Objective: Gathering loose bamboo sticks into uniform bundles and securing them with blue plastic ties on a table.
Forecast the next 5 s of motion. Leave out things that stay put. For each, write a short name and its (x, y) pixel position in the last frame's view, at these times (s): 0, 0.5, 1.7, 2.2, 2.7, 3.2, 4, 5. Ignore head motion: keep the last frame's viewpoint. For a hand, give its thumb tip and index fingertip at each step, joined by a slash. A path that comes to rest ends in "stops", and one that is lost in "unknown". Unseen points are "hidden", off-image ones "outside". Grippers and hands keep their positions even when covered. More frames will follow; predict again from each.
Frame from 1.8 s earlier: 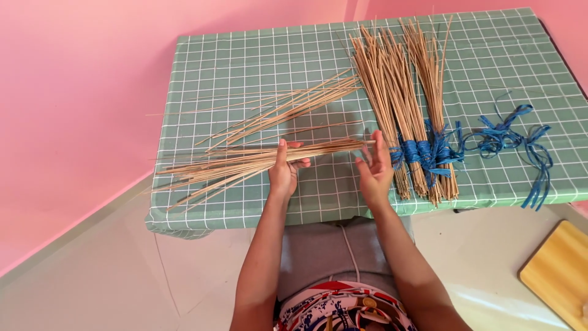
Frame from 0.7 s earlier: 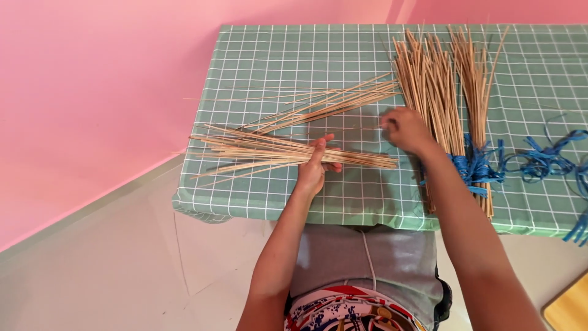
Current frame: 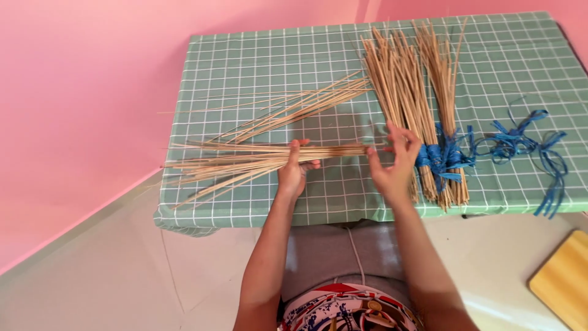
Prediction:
bundle of bamboo sticks: (274, 157) (273, 156) (272, 157) (265, 162) (269, 145) (270, 155) (264, 160) (266, 157)
handful of loose bamboo sticks: (299, 111) (299, 111) (299, 111) (299, 111) (299, 111) (299, 111) (299, 111) (292, 122)
left hand: (292, 142)/(305, 140) (289, 142)/(304, 140) (290, 142)/(305, 142) (287, 148)/(300, 147) (293, 130)/(306, 131) (300, 140)/(311, 143) (295, 145)/(305, 149) (295, 144)/(304, 149)
right hand: (370, 149)/(388, 122) (379, 163)/(425, 143) (422, 106)/(419, 94) (490, 75)/(514, 67) (512, 93)/(537, 84) (441, 184)/(465, 166) (362, 173)/(361, 169) (318, 112)/(323, 113)

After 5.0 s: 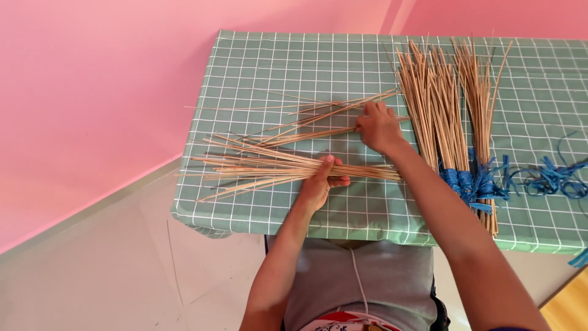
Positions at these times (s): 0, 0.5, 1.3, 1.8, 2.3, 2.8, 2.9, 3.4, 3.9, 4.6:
handful of loose bamboo sticks: (326, 133) (323, 122) (328, 162) hidden hidden hidden hidden hidden hidden hidden
single bamboo stick: hidden (320, 139) (320, 139) (320, 139) (320, 139) (320, 139) (321, 140) (329, 130) hidden hidden
thin bamboo stick: hidden hidden (330, 110) (330, 110) (330, 110) (330, 110) (330, 110) (330, 110) (330, 110) (316, 116)
right hand: (355, 125)/(360, 127) (355, 122)/(349, 123) (352, 164)/(352, 157) (420, 172)/(436, 158) (413, 174)/(420, 160) (397, 143)/(395, 139) (389, 143)/(382, 136) (403, 140)/(397, 140) (378, 164)/(377, 166) (383, 136)/(382, 134)

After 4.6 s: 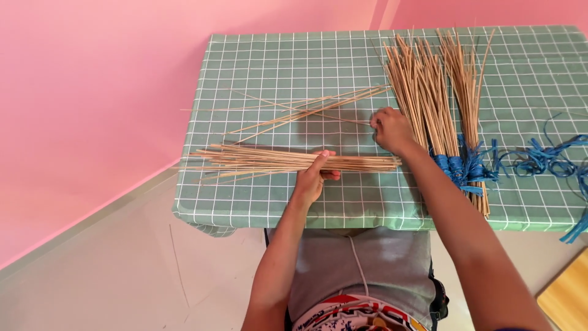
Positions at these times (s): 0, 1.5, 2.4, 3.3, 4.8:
few loose bamboo sticks: (311, 110) (311, 110) (311, 110) (311, 110) (325, 125)
left hand: (325, 152)/(333, 152) (327, 156)/(331, 146) (330, 155)/(336, 157) (323, 150)/(336, 163) (318, 148)/(330, 162)
right hand: (375, 127)/(373, 126) (390, 167)/(391, 164) (352, 187)/(358, 159) (347, 178)/(357, 173) (341, 120)/(344, 122)

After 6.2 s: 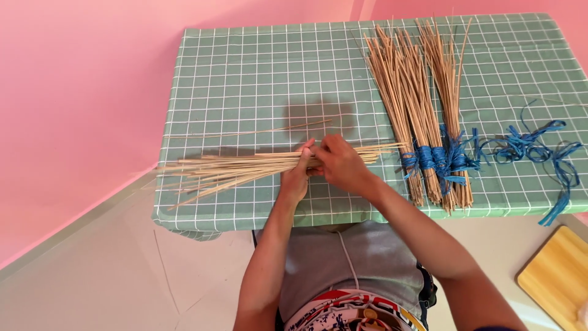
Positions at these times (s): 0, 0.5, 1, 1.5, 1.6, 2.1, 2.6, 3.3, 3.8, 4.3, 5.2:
left hand: (306, 150)/(310, 140) (299, 147)/(308, 145) (294, 146)/(306, 146) (295, 146)/(306, 146) (293, 146)/(305, 146) (291, 145)/(305, 147) (289, 145)/(306, 145) (302, 146)/(313, 148) stops
right hand: (319, 158)/(314, 154) (404, 142)/(410, 127) (394, 158)/(416, 143) (399, 154)/(411, 142) (408, 154)/(409, 145) (417, 158)/(429, 144) (396, 159)/(415, 145) (375, 152)/(377, 143) (362, 153)/(364, 149) (363, 150)/(364, 150) (321, 130)/(324, 128)

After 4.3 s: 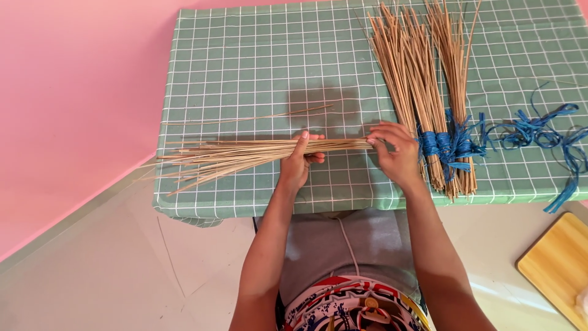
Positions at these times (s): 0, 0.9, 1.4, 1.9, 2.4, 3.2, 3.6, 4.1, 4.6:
bundle of bamboo sticks: (266, 151) (264, 149) (269, 149) (274, 147) (277, 146) (285, 118) (281, 145) (299, 151) (308, 159)
long thin bamboo sticks: (255, 118) (256, 124) (285, 134) (273, 126) hidden hidden hidden hidden hidden
left hand: (302, 133)/(315, 137) (305, 134)/(315, 139) (303, 133)/(310, 125) (307, 135)/(314, 128) (306, 134)/(314, 131) (320, 143)/(312, 127) (319, 128)/(329, 123) (332, 134)/(352, 142) (329, 143)/(347, 155)
right hand: (366, 137)/(366, 138) (323, 117)/(326, 115) (372, 135)/(365, 136) (364, 137)/(353, 139) (341, 153)/(340, 145) (352, 144)/(364, 145) (361, 150)/(369, 151) (384, 141)/(384, 139) (517, 134)/(533, 124)

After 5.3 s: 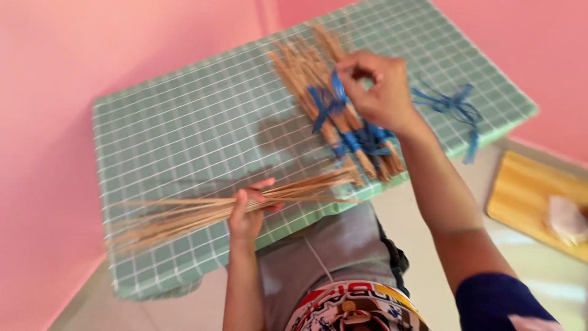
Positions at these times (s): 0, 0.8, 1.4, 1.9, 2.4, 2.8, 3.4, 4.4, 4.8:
bundle of bamboo sticks: (234, 206) (225, 205) (215, 212) (197, 218) (174, 215) (191, 210) (198, 197) (202, 193) (227, 182)
blue plastic tie: (331, 99) (255, 166) (262, 164) (287, 119) (235, 174) (244, 181) (309, 152) (282, 168) (271, 148)
left hand: (241, 193)/(262, 199) (248, 188)/(268, 204) (252, 189)/(269, 204) (228, 196)/(242, 192) (197, 191)/(217, 201) (215, 185)/(236, 202) (189, 185)/(209, 176) (195, 177)/(215, 181) (224, 165)/(242, 173)
right hand: (342, 79)/(338, 72) (260, 158)/(253, 155) (270, 150)/(267, 146) (311, 49)/(328, 45) (324, 78)/(332, 73) (264, 177)/(257, 180) (327, 102)/(318, 92) (319, 140)/(312, 143) (288, 137)/(284, 136)

